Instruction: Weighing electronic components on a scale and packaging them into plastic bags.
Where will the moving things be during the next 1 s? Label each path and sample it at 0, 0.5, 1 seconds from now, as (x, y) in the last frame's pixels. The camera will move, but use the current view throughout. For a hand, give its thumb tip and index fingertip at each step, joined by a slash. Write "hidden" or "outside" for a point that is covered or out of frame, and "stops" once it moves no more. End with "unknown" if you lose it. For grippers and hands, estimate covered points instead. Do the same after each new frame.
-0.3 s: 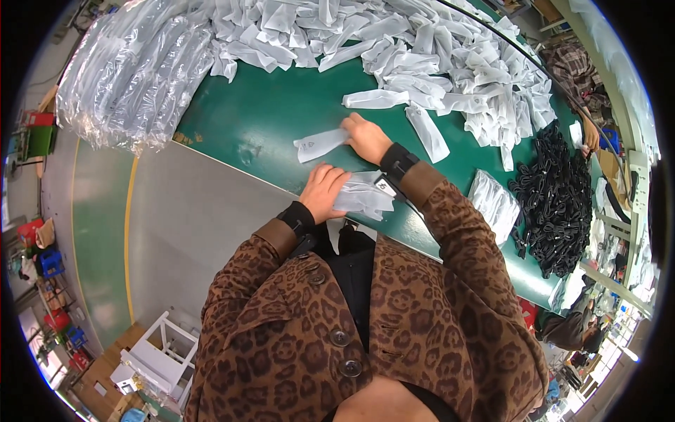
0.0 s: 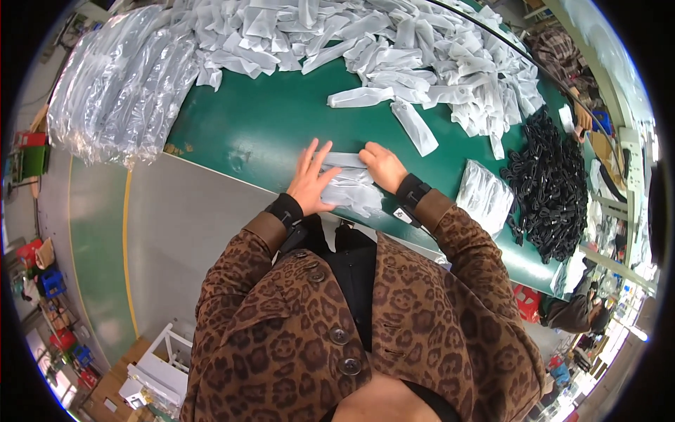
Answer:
small stack of translucent bagged components: (349, 191) (364, 174) (397, 215)
left hand: (332, 200)/(339, 167) (355, 181)/(358, 151) (403, 182)/(410, 171)
right hand: (369, 164)/(363, 157) (354, 195)/(362, 156) (392, 237)/(418, 204)

